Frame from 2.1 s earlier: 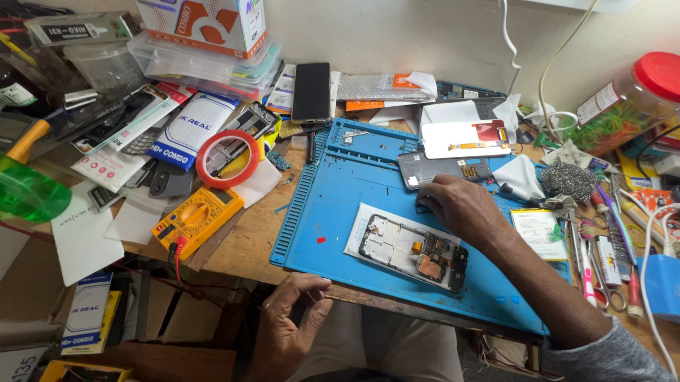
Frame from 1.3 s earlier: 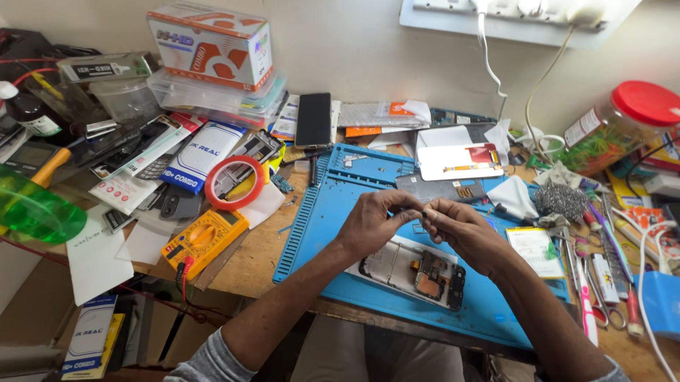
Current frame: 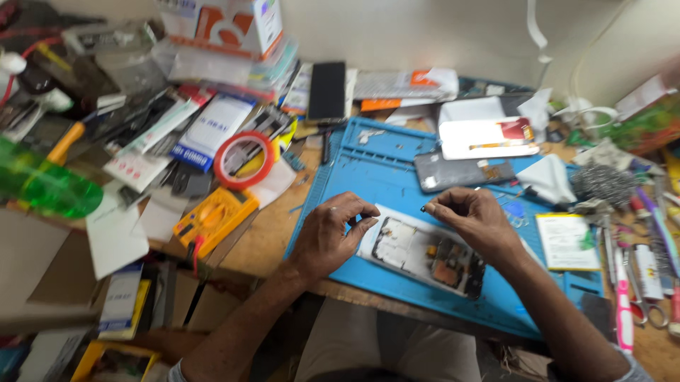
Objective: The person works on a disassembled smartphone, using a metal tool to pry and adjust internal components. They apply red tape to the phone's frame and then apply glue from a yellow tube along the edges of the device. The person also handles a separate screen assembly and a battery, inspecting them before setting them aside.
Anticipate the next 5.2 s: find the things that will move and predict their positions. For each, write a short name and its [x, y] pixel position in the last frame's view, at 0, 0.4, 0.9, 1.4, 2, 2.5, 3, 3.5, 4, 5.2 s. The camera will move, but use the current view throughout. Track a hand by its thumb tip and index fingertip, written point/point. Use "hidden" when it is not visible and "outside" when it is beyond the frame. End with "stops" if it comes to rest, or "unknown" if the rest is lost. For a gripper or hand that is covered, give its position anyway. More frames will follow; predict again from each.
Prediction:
disassembled smartphone frame: [427, 257] [418, 257] [410, 254] [411, 248] [427, 251] [416, 249] [420, 247] [397, 240] stops
tiny dark phone component: [424, 209] [382, 225] [375, 226] [381, 223] [381, 223] [381, 223] [381, 223] hidden hidden hidden
metal tweezers: [533, 256] [533, 256] [533, 256] [533, 256] [533, 256] [505, 239] [497, 230] [422, 231] [424, 231] [424, 236]
left hand: [373, 221]/[373, 216] [362, 252]/[362, 236] [364, 250]/[362, 234] [367, 249]/[367, 232] [374, 252]/[378, 222] [366, 268]/[374, 198] [377, 264]/[379, 188] [378, 263]/[378, 188] [380, 265]/[379, 190] [379, 266]/[380, 194]
right hand: [428, 210]/[430, 212] [390, 229]/[394, 225] [388, 231]/[394, 226] [397, 218]/[401, 216] [495, 256]/[495, 240] [520, 261]/[522, 248] [470, 239]/[480, 230] [400, 235]/[398, 224] stops

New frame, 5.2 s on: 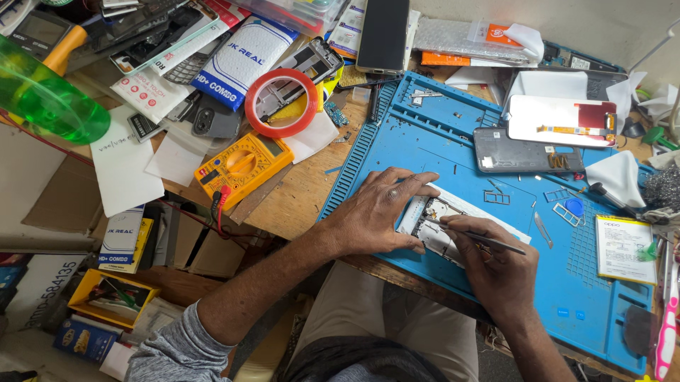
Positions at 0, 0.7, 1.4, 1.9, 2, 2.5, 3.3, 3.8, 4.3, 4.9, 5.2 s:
disassembled smartphone frame: [446, 236] [483, 253] [474, 250] [472, 248] [471, 247] [465, 240] [474, 245] [493, 244] [497, 268] [485, 277] [484, 283]
phone motherboard: [502, 267] [502, 267] [504, 263] [504, 261] [499, 258] [445, 230] [442, 228] [478, 214] [494, 223] [490, 234] [486, 240]
metal tweezers: [483, 238] [621, 258] [586, 255] stops
left hand: [420, 260]/[435, 179] [419, 257]/[431, 223] [420, 258]/[432, 204] [417, 251]/[428, 202] [416, 250]/[429, 201] [414, 249]/[426, 199] [412, 241]/[426, 195] [456, 222]/[457, 195] [478, 222]/[491, 208] [477, 226]/[486, 221] [477, 231]/[485, 216]
right hand: [453, 235]/[452, 223] [585, 246]/[606, 227] [496, 298]/[523, 239] [501, 291]/[512, 226] [496, 289]/[506, 218] [437, 255]/[449, 200] [455, 275]/[475, 209] [471, 267]/[524, 208] [522, 225]/[512, 197] [505, 218]/[494, 213] [498, 233]/[487, 215]

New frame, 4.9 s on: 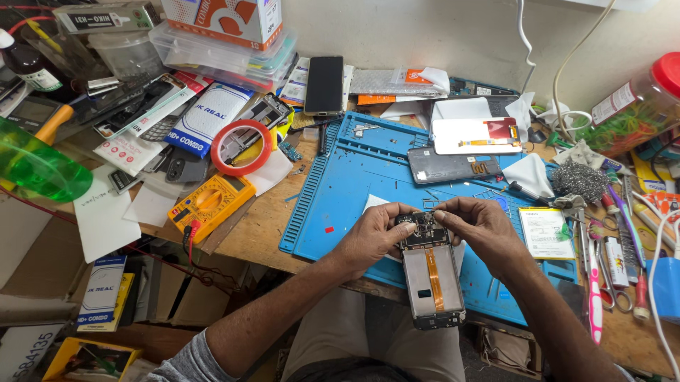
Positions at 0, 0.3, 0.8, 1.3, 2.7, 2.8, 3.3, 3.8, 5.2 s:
disassembled smartphone frame: [430, 270] [428, 273] [426, 277] [425, 278] [418, 271] [420, 273] [424, 254] [424, 250] [412, 238]
phone motherboard: [422, 228] [416, 231] [420, 234] [421, 236] [415, 227] [416, 228] [408, 213] [408, 209] [375, 221]
left hand: [412, 224]/[423, 221] [413, 228]/[420, 217] [413, 230]/[412, 218] [413, 233]/[414, 216] [405, 216]/[401, 211] [407, 218]/[404, 209] [402, 216]/[407, 203] [401, 213]/[405, 200] [373, 234]/[373, 194]
right hand: [436, 216]/[430, 215] [429, 227]/[418, 214] [431, 226]/[424, 217] [422, 221]/[421, 222] [435, 234]/[427, 215] [438, 232]/[430, 217] [435, 257]/[431, 220] [424, 244]/[422, 221] [429, 275]/[438, 222]

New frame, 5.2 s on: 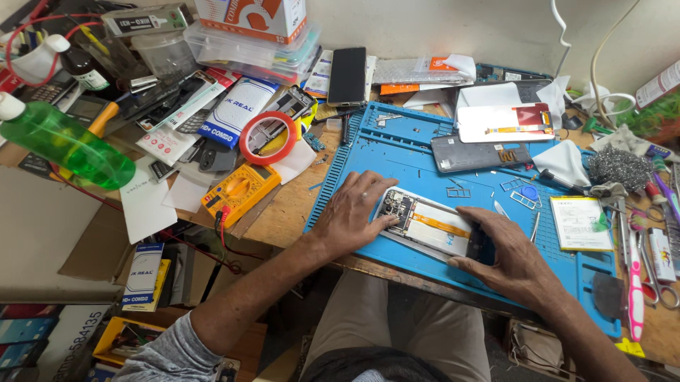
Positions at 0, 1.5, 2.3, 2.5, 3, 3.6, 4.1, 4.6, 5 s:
disassembled smartphone frame: [433, 226] [427, 230] [430, 229] [429, 230] [429, 229] [442, 207] [438, 218] [432, 221] [432, 222]
left hand: [394, 221]/[394, 182] [386, 243]/[400, 200] [383, 235]/[395, 207] [383, 234]/[400, 196] [382, 232]/[401, 194] [393, 196]/[394, 184] [396, 206]/[400, 201] [392, 208]/[390, 190] [394, 207]/[391, 193]
right hand: [451, 264]/[461, 210] [462, 246]/[460, 207] [449, 268]/[462, 216] [449, 268]/[462, 217] [454, 263]/[461, 214] [476, 235]/[474, 209] [468, 236]/[478, 206] [450, 260]/[457, 207] [450, 258]/[457, 210]

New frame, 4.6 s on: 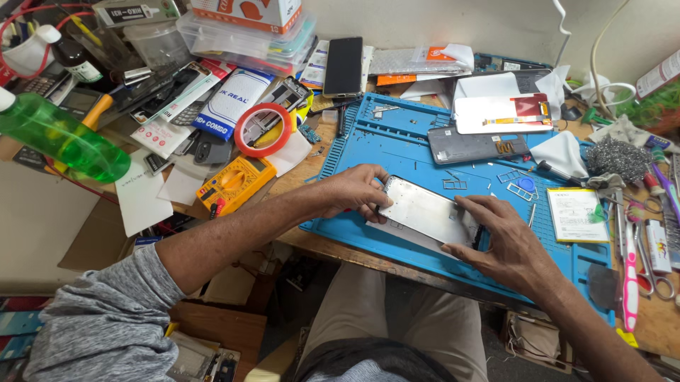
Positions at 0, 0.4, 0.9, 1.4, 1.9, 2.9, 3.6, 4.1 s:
red tape roll: [262, 129] [262, 129] [262, 129] [262, 129] [267, 112] [415, 305] [413, 311] [416, 312]
left hand: [389, 201]/[388, 183] [391, 200]/[388, 186] [391, 209]/[370, 196] [385, 190]/[386, 173] [268, 145]/[267, 135] [386, 273]/[399, 274] [395, 288]/[400, 290] [416, 309]/[414, 298]
right hand: [447, 253]/[455, 199] [447, 251]/[454, 202] [444, 258]/[450, 208] [447, 252]/[463, 199] [526, 253]/[558, 212] [447, 322]/[427, 317] [438, 321]/[417, 316] [430, 323]/[413, 324]

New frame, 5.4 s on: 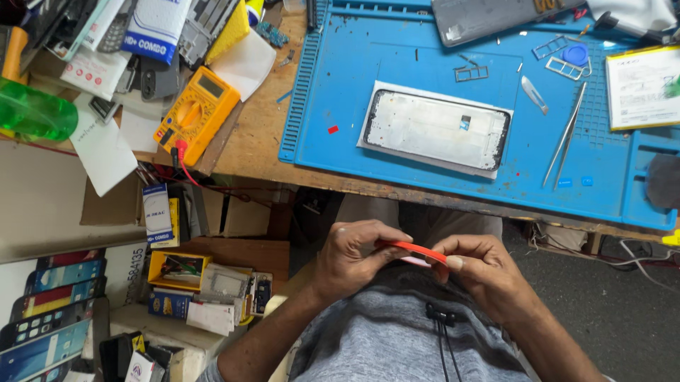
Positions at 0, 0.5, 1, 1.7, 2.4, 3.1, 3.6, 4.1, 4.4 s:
red tape roll: [419, 254] [476, 156] [467, 78] [478, 51] [477, 53] [488, 49] [483, 9] [480, 7] [478, 14]
left hand: [404, 254]/[409, 242] [442, 159]/[452, 142] [459, 81]/[471, 61] [469, 72]/[478, 41] [467, 59]/[474, 39] [464, 52]/[471, 33] [466, 38]/[474, 22] [445, 43]/[461, 19] [445, 47]/[458, 24]
right hand: [451, 261]/[433, 260] [512, 169]/[484, 163] [499, 81]/[479, 85] [535, 60]/[505, 63] [528, 63]/[500, 60] [559, 36]/[509, 43] [537, 33]/[536, 11] [539, 20]/[535, 8] [534, 31]/[530, 18]

